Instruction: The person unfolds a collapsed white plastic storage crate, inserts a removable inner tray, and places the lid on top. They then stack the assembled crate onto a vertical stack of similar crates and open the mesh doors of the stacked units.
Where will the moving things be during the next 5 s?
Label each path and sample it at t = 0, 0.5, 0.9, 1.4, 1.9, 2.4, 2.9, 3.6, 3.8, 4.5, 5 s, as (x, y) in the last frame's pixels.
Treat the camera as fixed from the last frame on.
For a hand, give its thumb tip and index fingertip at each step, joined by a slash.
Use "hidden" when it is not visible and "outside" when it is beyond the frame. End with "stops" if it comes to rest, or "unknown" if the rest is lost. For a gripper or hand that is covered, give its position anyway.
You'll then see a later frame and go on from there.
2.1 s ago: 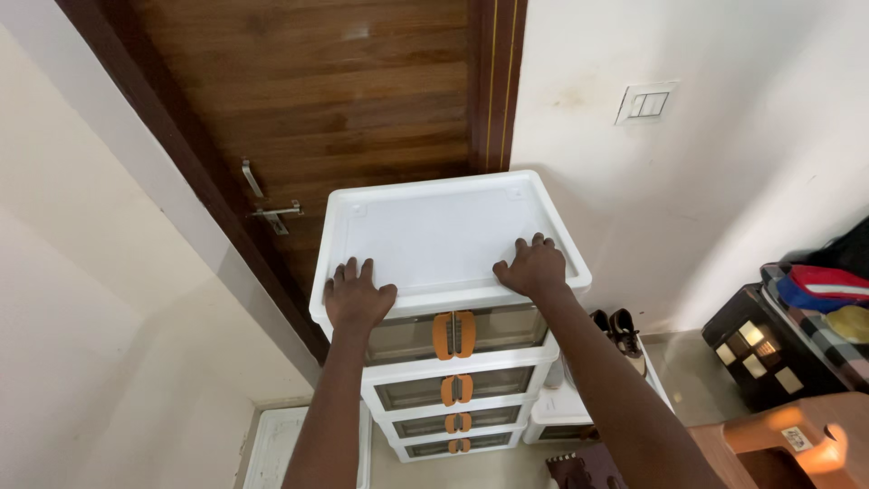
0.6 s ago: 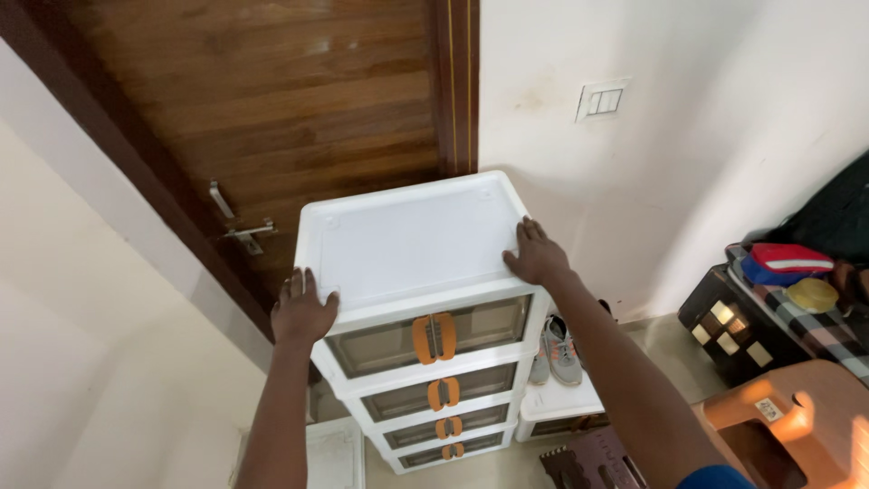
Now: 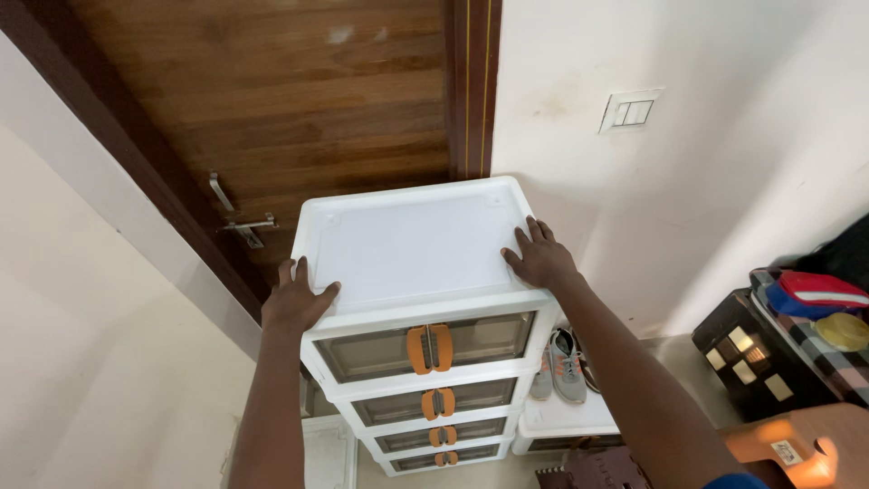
left hand: (337, 288)/(298, 257) (328, 290)/(308, 266) (324, 294)/(306, 271) (320, 295)/(304, 274) (324, 285)/(310, 275) (341, 296)/(337, 292) (347, 301)/(340, 286) (307, 311)/(304, 292) (275, 336)/(274, 311) outside outside
right hand: (504, 251)/(520, 228) (503, 251)/(518, 229) (501, 253)/(516, 230) (510, 251)/(526, 243) (506, 266)/(522, 255) (496, 268)/(506, 257) (490, 273)/(504, 261) (470, 269)/(490, 251) (457, 258)/(467, 243) (344, 331)/(343, 287) (235, 462)/(230, 388)

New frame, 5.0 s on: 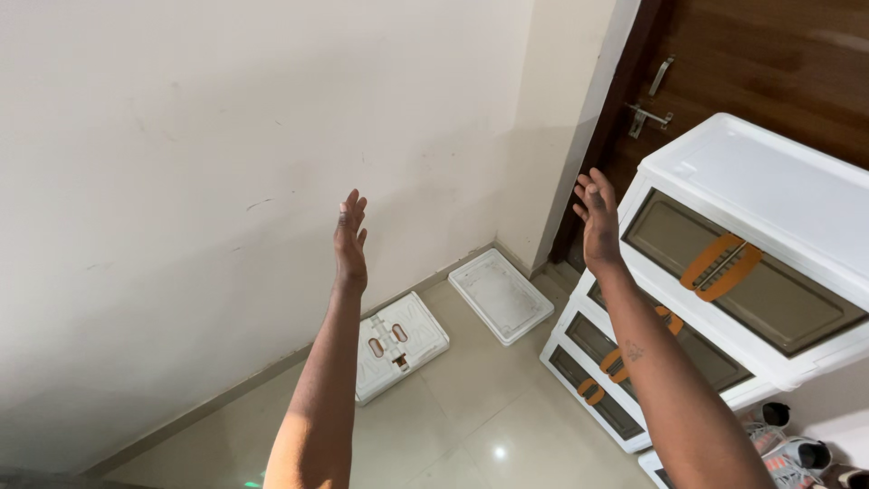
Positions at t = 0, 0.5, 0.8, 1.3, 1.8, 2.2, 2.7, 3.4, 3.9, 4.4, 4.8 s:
left hand: (342, 209)/(353, 193) (302, 226)/(308, 205) (288, 236)/(295, 216) (299, 274)/(296, 251) (295, 299)/(295, 280) (304, 290)/(303, 275) (337, 297)/(331, 290) (347, 333)/(346, 322) (347, 345)/(345, 334) (365, 348)/(362, 339) (385, 350)/(376, 348)
right hand: (595, 188)/(594, 170) (538, 183)/(532, 166) (516, 176)/(506, 161) (498, 174)/(481, 164) (463, 207)/(450, 199) (435, 208)/(425, 203) (414, 234)/(408, 226) (410, 289)/(408, 279) (403, 301)/(404, 288) (417, 306)/(419, 293) (418, 335)/(418, 315)

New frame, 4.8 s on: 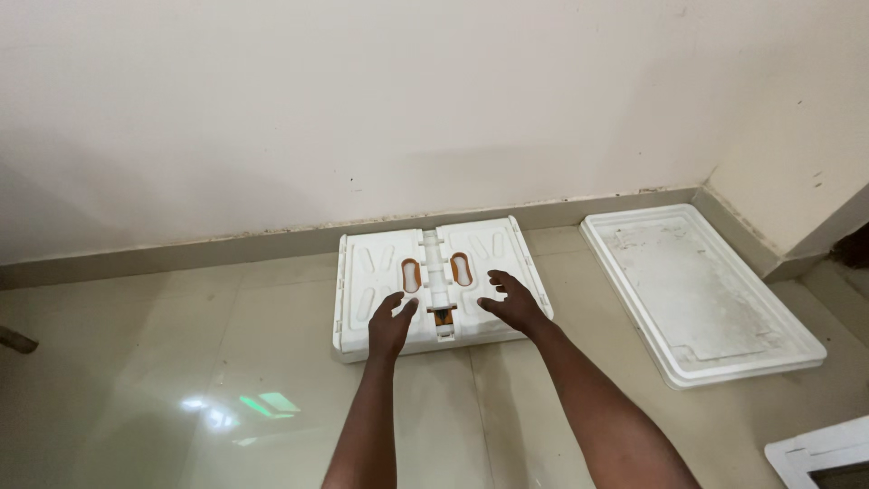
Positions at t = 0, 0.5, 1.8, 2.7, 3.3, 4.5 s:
white folding plastic crate with orange handles: (439, 284) (439, 284) (445, 286) (446, 293) (449, 294) (453, 296)
left hand: (414, 302)/(401, 294) (436, 345)/(441, 314) (419, 340)/(431, 311) (371, 317)/(369, 285) (352, 308)/(352, 285) (327, 305)/(319, 287)
right hand: (480, 304)/(492, 273) (477, 345)/(464, 310) (481, 335)/(469, 302) (533, 302)/(534, 264) (558, 294)/(565, 255) (585, 278)/(600, 262)

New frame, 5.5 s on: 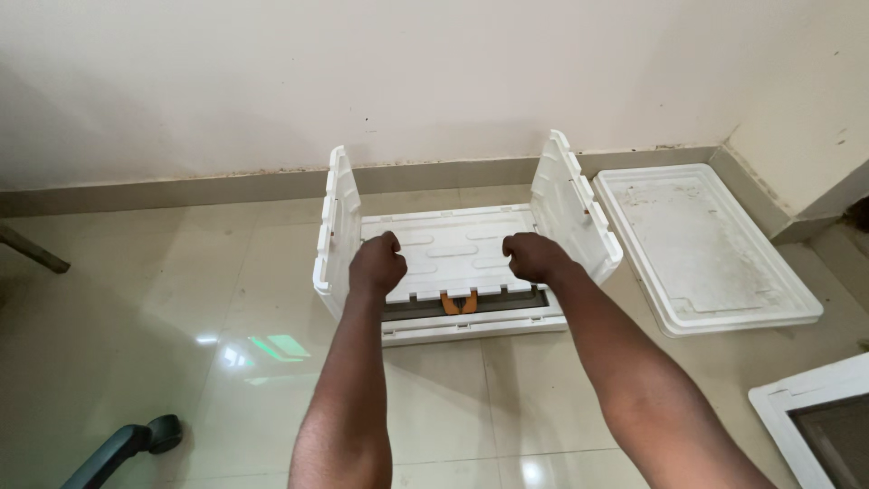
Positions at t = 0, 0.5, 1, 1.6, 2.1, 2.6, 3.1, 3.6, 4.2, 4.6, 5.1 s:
white folding plastic crate with orange handles: (454, 258) (454, 258) (455, 262) (459, 258) (453, 265) (454, 275) (460, 275) (457, 271) (467, 278) (462, 284) (450, 297)
left hand: (392, 256)/(394, 250) (416, 305)/(404, 299) (398, 295)/(380, 314) (394, 287)/(367, 307) (379, 237)/(347, 254) (370, 225)/(341, 218) (361, 239)/(317, 212) (357, 234)/(315, 213) (380, 241)/(341, 212) (438, 249)/(415, 209) (452, 242)/(423, 201)
right hand: (517, 259)/(508, 254) (481, 305)/(480, 290) (478, 306)/(471, 281) (483, 297)/(475, 278) (476, 259)/(472, 246) (478, 225)/(465, 195) (485, 223)/(477, 178) (475, 213)/(471, 166) (509, 222)/(502, 175) (583, 231)/(597, 199) (587, 237)/(591, 219)

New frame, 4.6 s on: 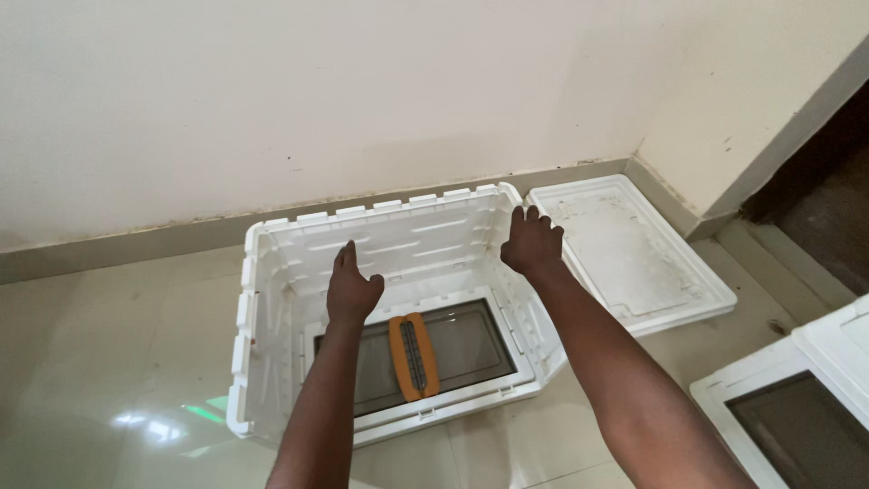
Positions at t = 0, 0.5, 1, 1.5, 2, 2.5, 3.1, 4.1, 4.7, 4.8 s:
white folding plastic crate with orange handles: (403, 312) (392, 328) (389, 329) (413, 304) (407, 299) (408, 304) (407, 296) (415, 288) (414, 276) (412, 274)
left hand: (375, 279)/(347, 241) (389, 270)/(354, 231) (384, 268)/(347, 235) (399, 329)/(388, 296) (394, 377)/(390, 311) (392, 366)/(397, 299) (393, 351)/(384, 289) (404, 346)/(376, 289) (400, 332)/(363, 273) (399, 328)/(365, 269)
right hand: (514, 247)/(522, 215) (517, 253)/(519, 235) (512, 253)/(509, 231) (485, 286)/(471, 259) (443, 346)/(429, 300) (442, 334)/(420, 290) (438, 321)/(421, 281) (438, 301)/(427, 272) (441, 278)/(428, 247) (442, 276)/(428, 244)

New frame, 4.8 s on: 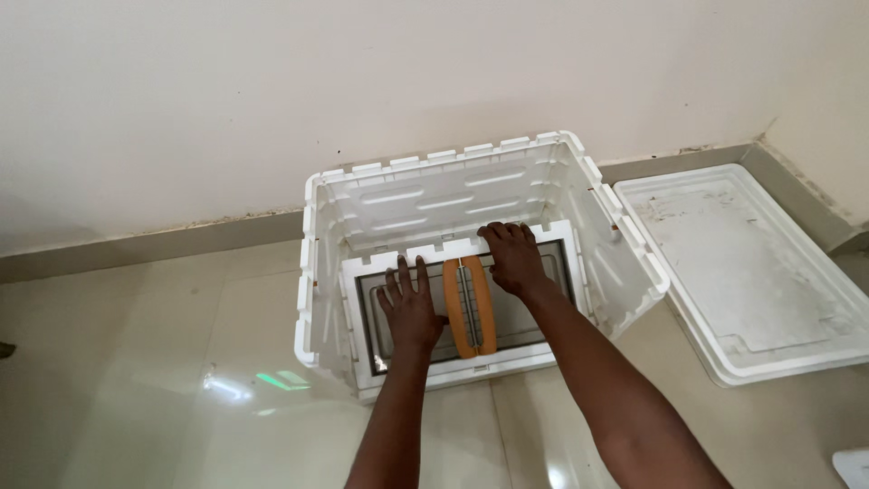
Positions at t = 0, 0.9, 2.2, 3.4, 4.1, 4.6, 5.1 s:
white folding plastic crate with orange handles: (466, 265) (458, 255) (460, 257) (439, 276) (447, 277) (451, 268) (459, 272)
left hand: (451, 321)/(417, 258) (364, 282)/(373, 259) (303, 274)/(296, 275) (451, 313)/(457, 301) (318, 309)/(269, 296) (317, 316)/(310, 316) (374, 271)/(345, 241)
right hand: (498, 267)/(484, 233) (422, 272)/(423, 255) (424, 304)/(425, 294) (620, 247)/(617, 246) (607, 243)/(619, 233) (601, 249)/(621, 231) (584, 242)/(603, 214)

